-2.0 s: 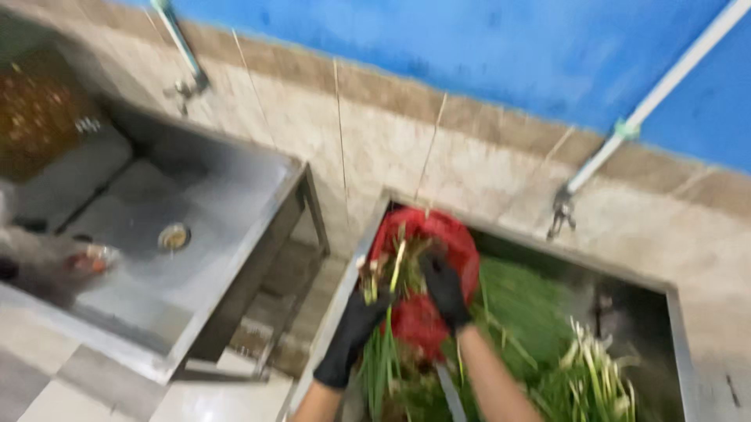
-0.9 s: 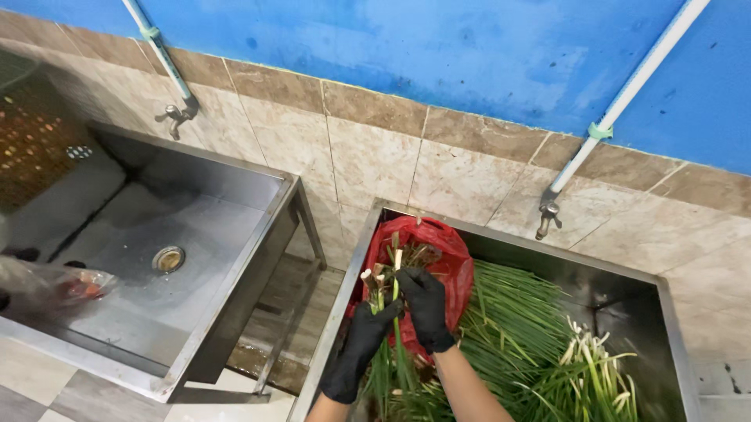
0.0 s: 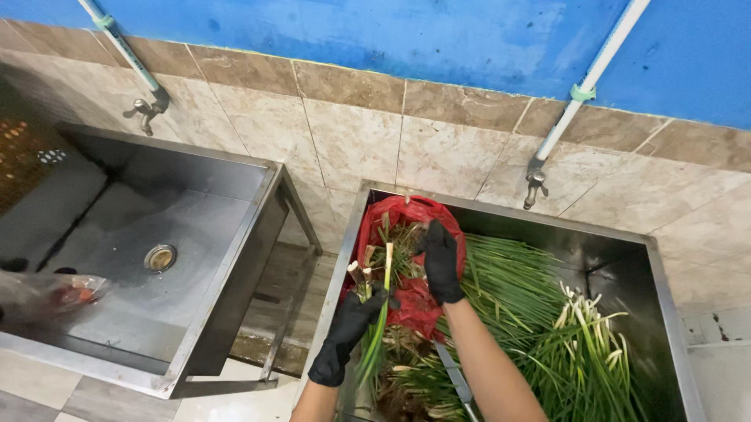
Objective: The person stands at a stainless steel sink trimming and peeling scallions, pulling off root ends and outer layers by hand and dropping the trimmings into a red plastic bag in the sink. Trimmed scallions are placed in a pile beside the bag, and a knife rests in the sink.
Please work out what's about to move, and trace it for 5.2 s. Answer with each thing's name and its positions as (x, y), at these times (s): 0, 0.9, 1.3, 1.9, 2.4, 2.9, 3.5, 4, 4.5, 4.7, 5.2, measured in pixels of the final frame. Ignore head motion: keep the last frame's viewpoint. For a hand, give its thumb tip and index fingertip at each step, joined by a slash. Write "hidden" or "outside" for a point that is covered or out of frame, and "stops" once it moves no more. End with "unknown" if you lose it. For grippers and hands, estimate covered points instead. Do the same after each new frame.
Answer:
bunch of scallions: (373, 319) (380, 315) (371, 291) (362, 276) (358, 301) (344, 281) (342, 274) (350, 296) (387, 329) (399, 324) (401, 323)
single scallion: hidden hidden hidden hidden hidden hidden hidden hidden (524, 322) (582, 346) hidden
left hand: (384, 292)/(390, 302) (391, 280)/(388, 281) (368, 251)/(369, 250) (372, 254)/(376, 250) (373, 279)/(374, 283) (333, 238)/(341, 236) (347, 241)/(353, 249) (362, 271)/(363, 284) (386, 270)/(401, 267) (402, 276)/(421, 267) (412, 286)/(425, 284)
right hand: (423, 226)/(416, 235) (389, 248)/(395, 253) (448, 214)/(447, 219) (408, 300)/(404, 300) (517, 199)/(506, 222) (416, 275)/(383, 292) (408, 323)/(404, 314) (418, 279)/(426, 248) (521, 339)/(524, 318) (568, 337)/(568, 324) (445, 269)/(439, 261)

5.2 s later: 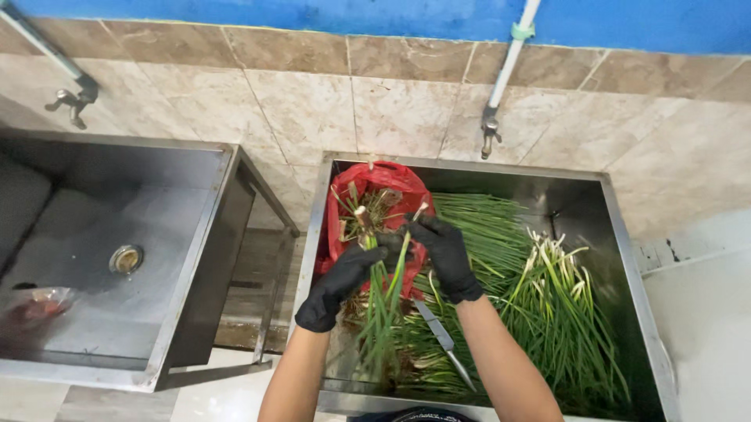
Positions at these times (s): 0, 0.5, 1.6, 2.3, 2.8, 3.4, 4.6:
bunch of scallions: (378, 287) (305, 251) (361, 270) (366, 286) (352, 271) (355, 278) (367, 313)
single scallion: (399, 267) (411, 237) (371, 263) (374, 279) (365, 252) (363, 262) (559, 286)
left hand: (384, 251)/(397, 247) (326, 222)/(334, 214) (366, 239)/(368, 238) (360, 247)/(367, 245) (354, 235)/(358, 236) (364, 253)/(370, 256) (369, 284)/(378, 272)
right hand: (414, 230)/(408, 223) (411, 187)/(406, 190) (370, 231)/(372, 230) (368, 231)/(366, 231) (375, 237)/(376, 236) (399, 197)/(394, 215) (533, 273)/(531, 267)

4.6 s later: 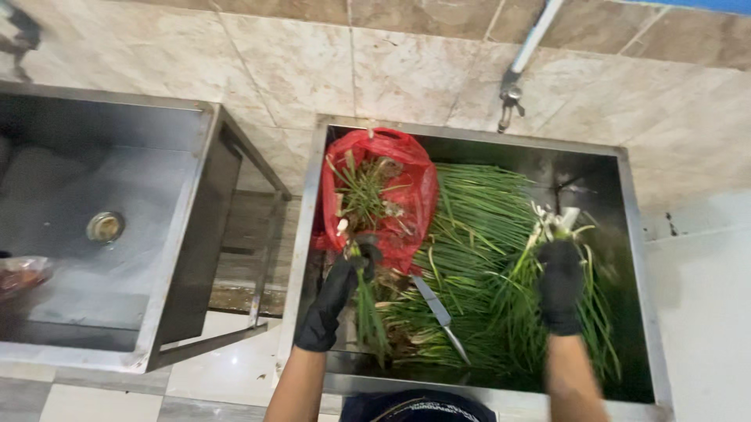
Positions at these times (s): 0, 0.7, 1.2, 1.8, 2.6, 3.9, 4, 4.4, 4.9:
bunch of scallions: (363, 287) (375, 253) (358, 266) (366, 260) (361, 271) (323, 224) (326, 226) (348, 219) (312, 220)
left hand: (366, 259)/(374, 245) (391, 238)/(389, 212) (358, 232)/(364, 221) (360, 224)/(369, 219) (371, 245)/(369, 229) (302, 193)/(302, 186) (305, 191)/(305, 185) (324, 197)/(328, 192) (277, 188)/(279, 184)
right hand: (535, 250)/(534, 243) (403, 218)/(404, 218) (385, 196)/(388, 181) (381, 214)/(378, 200) (391, 209)/(387, 213) (355, 188)/(352, 181) (353, 225)/(350, 216) (376, 216)/(374, 224) (419, 254)/(405, 260)

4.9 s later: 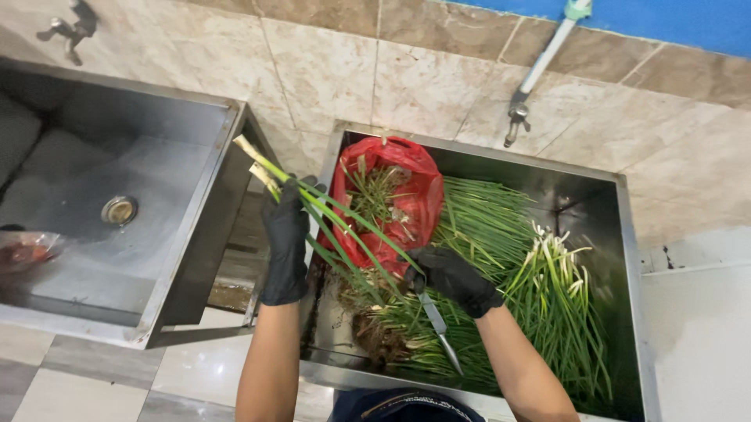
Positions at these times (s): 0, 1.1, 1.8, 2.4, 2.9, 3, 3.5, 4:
bunch of scallions: (323, 217) (345, 240) (357, 241) (312, 257) (304, 260) (298, 259) (334, 237) (352, 246)
left hand: (293, 183)/(295, 179) (343, 215)/(345, 208) (378, 245)/(369, 227) (355, 248)/(372, 229) (338, 244)/(351, 226) (337, 245)/(343, 226) (340, 235)/(335, 226) (361, 245)/(363, 236)
right hand: (422, 258)/(408, 264) (373, 185)/(374, 167) (399, 198)/(394, 195) (389, 243)/(386, 224) (421, 177)/(426, 177) (417, 175)/(420, 175) (374, 193)/(374, 179) (384, 203)/(376, 201)

